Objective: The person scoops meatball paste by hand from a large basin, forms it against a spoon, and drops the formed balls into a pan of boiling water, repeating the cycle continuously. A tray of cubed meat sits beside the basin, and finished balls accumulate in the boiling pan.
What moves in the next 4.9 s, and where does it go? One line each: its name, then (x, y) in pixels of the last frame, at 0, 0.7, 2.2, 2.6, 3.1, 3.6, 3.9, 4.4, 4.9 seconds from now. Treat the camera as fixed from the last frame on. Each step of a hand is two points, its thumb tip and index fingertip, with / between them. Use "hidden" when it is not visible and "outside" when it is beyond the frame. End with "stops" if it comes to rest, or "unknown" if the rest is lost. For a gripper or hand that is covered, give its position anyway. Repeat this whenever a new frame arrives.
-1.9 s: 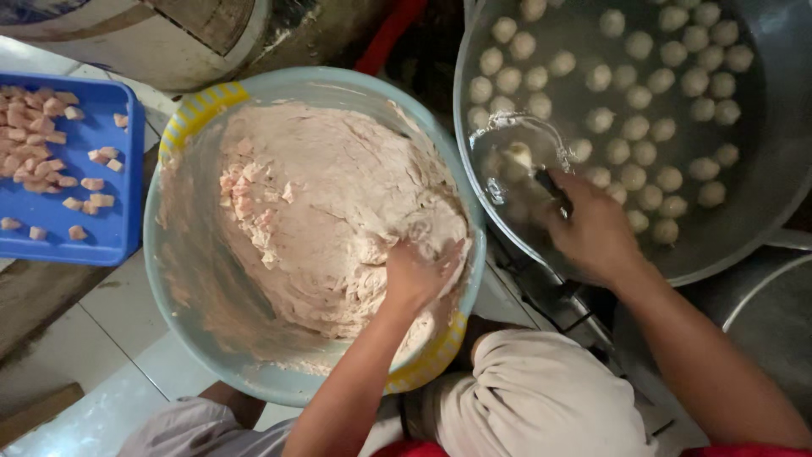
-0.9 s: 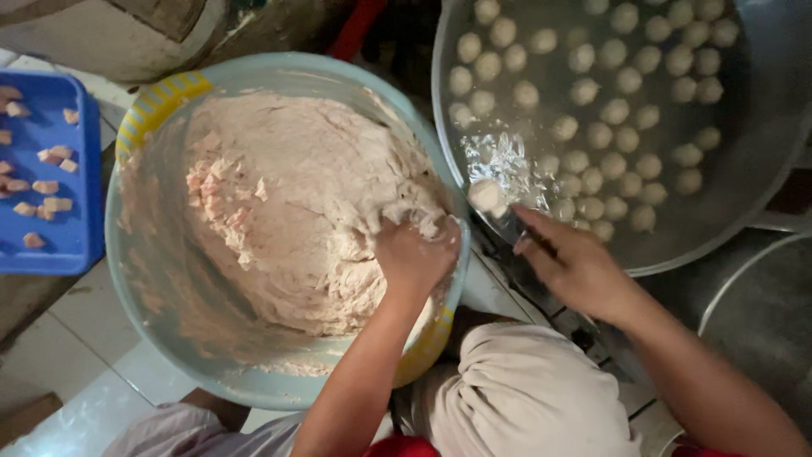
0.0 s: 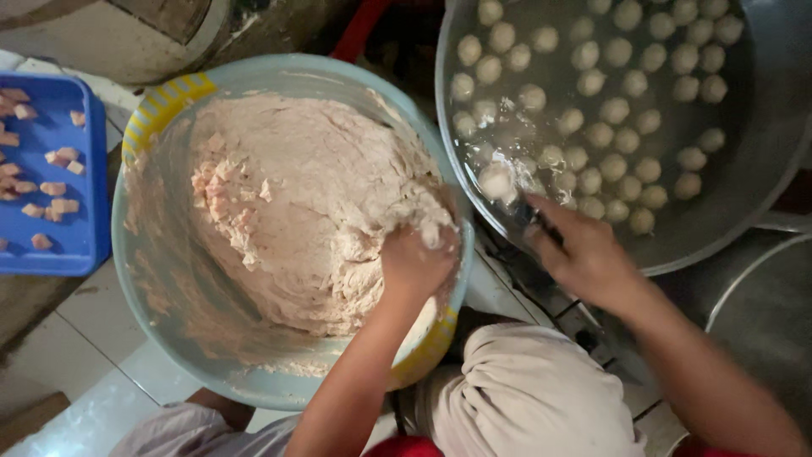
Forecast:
small white spoon with a black handle: (520, 206) hidden (487, 247) (541, 219) (486, 254) (553, 217) (497, 247) (522, 223) (582, 174)
left hand: (448, 227)/(441, 231) (433, 235)/(414, 236) (470, 236)/(458, 229) (457, 227)/(442, 226) (467, 244)/(460, 239) (457, 236)/(448, 232) (467, 240)/(458, 245) (446, 219)/(409, 209) (454, 227)/(450, 222)
right hand: (531, 237)/(527, 198) outside/(413, 401) (516, 278)/(505, 237) (562, 250)/(556, 206) (514, 290)/(501, 246) (574, 253)/(570, 214) (525, 282)/(520, 248) (543, 247)/(530, 225) (593, 208)/(600, 183)

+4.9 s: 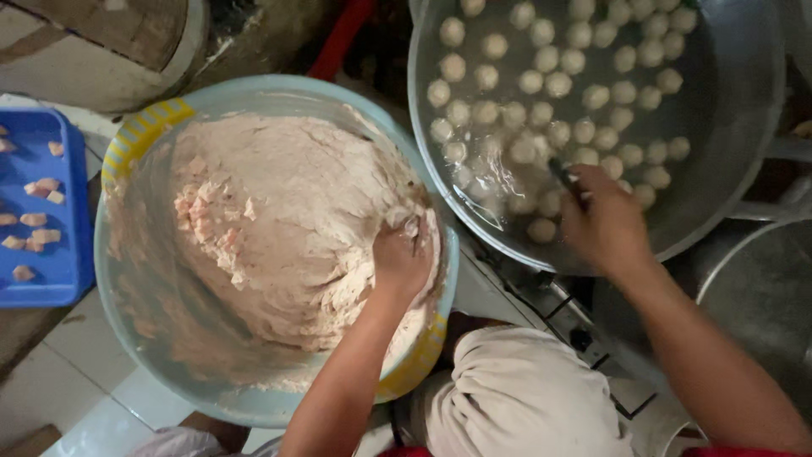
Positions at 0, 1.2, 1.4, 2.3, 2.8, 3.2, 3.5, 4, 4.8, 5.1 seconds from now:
small white spoon with a black handle: (552, 165) (529, 192) (467, 243) (532, 147) (464, 245) (515, 166) (464, 238) (524, 189) (494, 219) (561, 182)
left hand: (432, 223)/(429, 219) (441, 221)/(435, 231) (450, 236)/(444, 237) (441, 223)/(432, 230) (447, 230)/(433, 225) (440, 227)/(430, 231) (449, 234)/(440, 227) (437, 225)/(426, 225) (443, 251)/(433, 249) (404, 275)/(380, 275)
right hand: (564, 197)/(569, 173) (548, 223)/(543, 191) (495, 270)/(484, 235) (545, 182)/(551, 159) (493, 269)/(477, 242) (535, 197)/(527, 161) (494, 268)/(479, 229) (540, 219)/(535, 176) (514, 246)/(504, 214) (561, 226)/(574, 196)

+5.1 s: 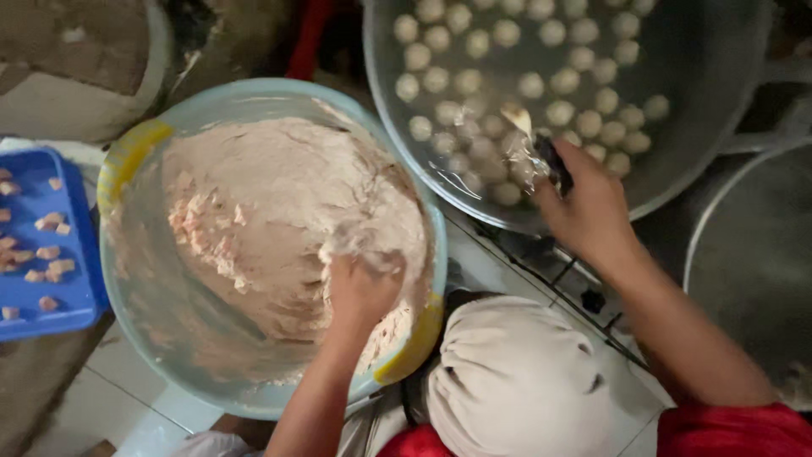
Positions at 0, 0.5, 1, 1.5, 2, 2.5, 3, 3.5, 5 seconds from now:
small white spoon with a black handle: (537, 141) (560, 249) (568, 255) (578, 263) (566, 223) (554, 180) (540, 134) (445, 218) (474, 169)
left hand: (398, 256)/(375, 259) (325, 296)/(302, 286) (328, 287)/(348, 293) (369, 268)/(377, 289) (347, 269)/(362, 256) (353, 264)/(344, 255) (406, 198)/(398, 220) (436, 212)/(418, 208) (415, 202)/(395, 207)
right hand: (542, 186)/(551, 154) (547, 255)/(559, 236) (542, 206)/(567, 193) (575, 292)/(594, 293) outside/(427, 451) (438, 418)/(415, 392) (567, 159)/(562, 130) (473, 243)/(457, 206) (496, 198)/(482, 165)

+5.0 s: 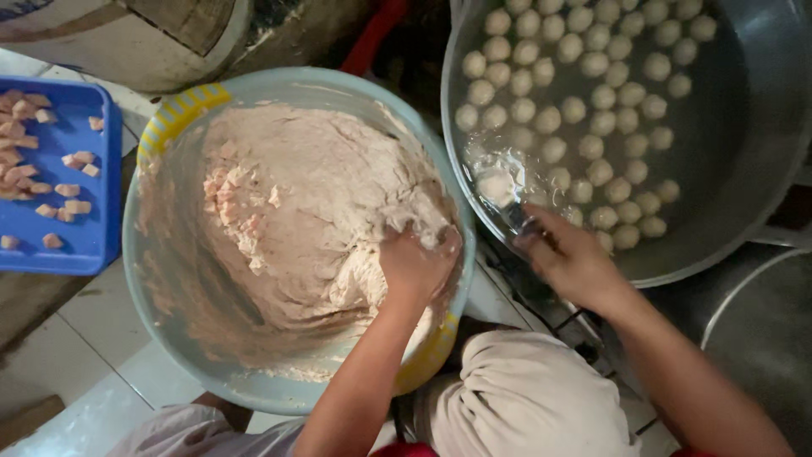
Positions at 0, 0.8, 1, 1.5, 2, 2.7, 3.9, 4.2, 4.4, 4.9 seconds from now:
small white spoon with a black handle: (514, 212) (475, 252) (514, 195) (536, 184) (477, 254) (478, 248) (488, 239) (477, 255) (510, 211) (485, 239)
left hand: (449, 230)/(426, 231) (455, 246)/(436, 240) (433, 246)/(386, 252) (452, 230)/(442, 234) (457, 241)/(447, 240) (461, 238)/(449, 231) (464, 233)/(446, 230) (463, 241)/(454, 235) (455, 230)/(442, 226) (462, 229)/(448, 227)
right hand: (531, 245)/(523, 210) (500, 276)/(483, 251) (525, 222)/(519, 190) (547, 221)/(549, 198) (508, 276)/(493, 251) (502, 278)/(490, 241) (513, 261)/(507, 238) (499, 276)/(491, 249) (524, 239)/(521, 205) (511, 269)/(500, 233)

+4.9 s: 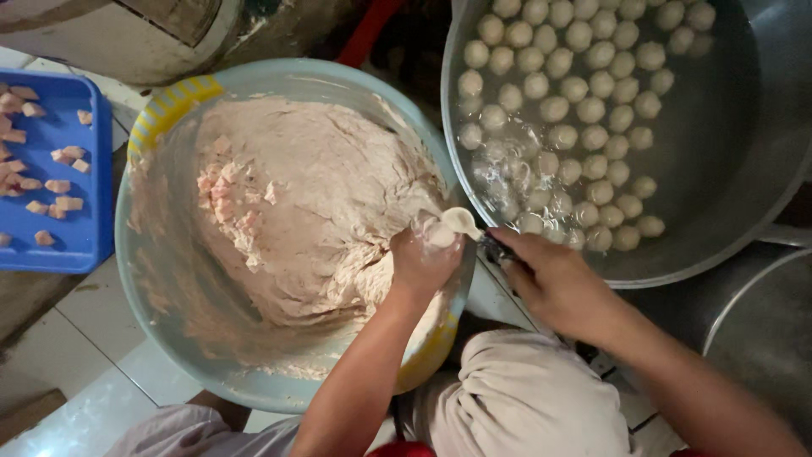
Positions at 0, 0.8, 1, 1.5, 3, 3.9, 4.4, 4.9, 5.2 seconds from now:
small white spoon with a black handle: (483, 239) (538, 137) (537, 177) (474, 246) (496, 205) (470, 241) (528, 167) (472, 245) (519, 180)
left hand: (460, 227)/(445, 225) (436, 208)/(429, 199) (452, 215)/(442, 221) (457, 228)/(450, 222) (435, 233)/(401, 238) (454, 222)/(447, 221) (455, 218)/(446, 222) (456, 230)/(449, 229) (438, 235)/(406, 245)
right hand: (509, 269)/(498, 232) (552, 169)/(560, 141) (541, 205)/(547, 178) (498, 271)/(490, 244) (514, 232)/(508, 202) (497, 266)/(491, 244) (543, 194)/(543, 167) (498, 273)/(483, 243) (519, 213)/(518, 173)

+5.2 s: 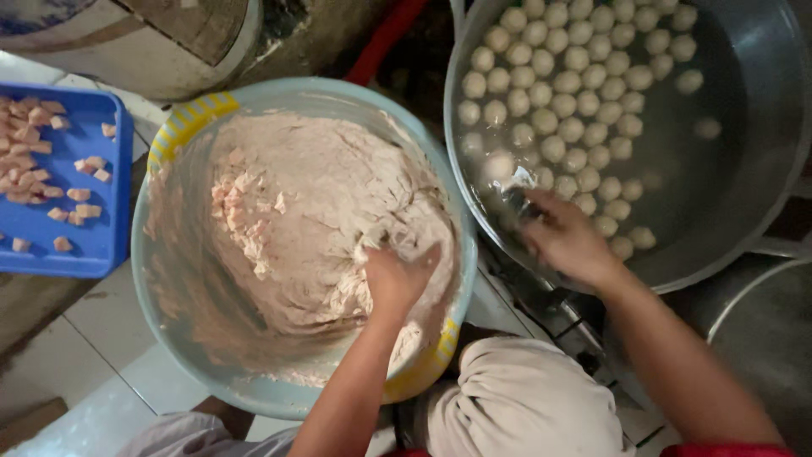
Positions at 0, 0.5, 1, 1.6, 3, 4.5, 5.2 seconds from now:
small white spoon with a black handle: (516, 194) (545, 170) (476, 255) (499, 234) (490, 226) (529, 183) (475, 252)
left hand: (438, 248)/(408, 257) (450, 231)/(445, 233) (456, 239)/(447, 236) (467, 234)/(455, 233) (447, 222)/(432, 217) (455, 228)/(450, 225) (447, 242)/(443, 235)
right hand: (517, 226)/(516, 188) (546, 202)/(549, 178) (500, 277)/(489, 246) (522, 260)/(517, 224) (507, 248)/(496, 220) (544, 207)/(540, 170) (497, 276)/(484, 245)

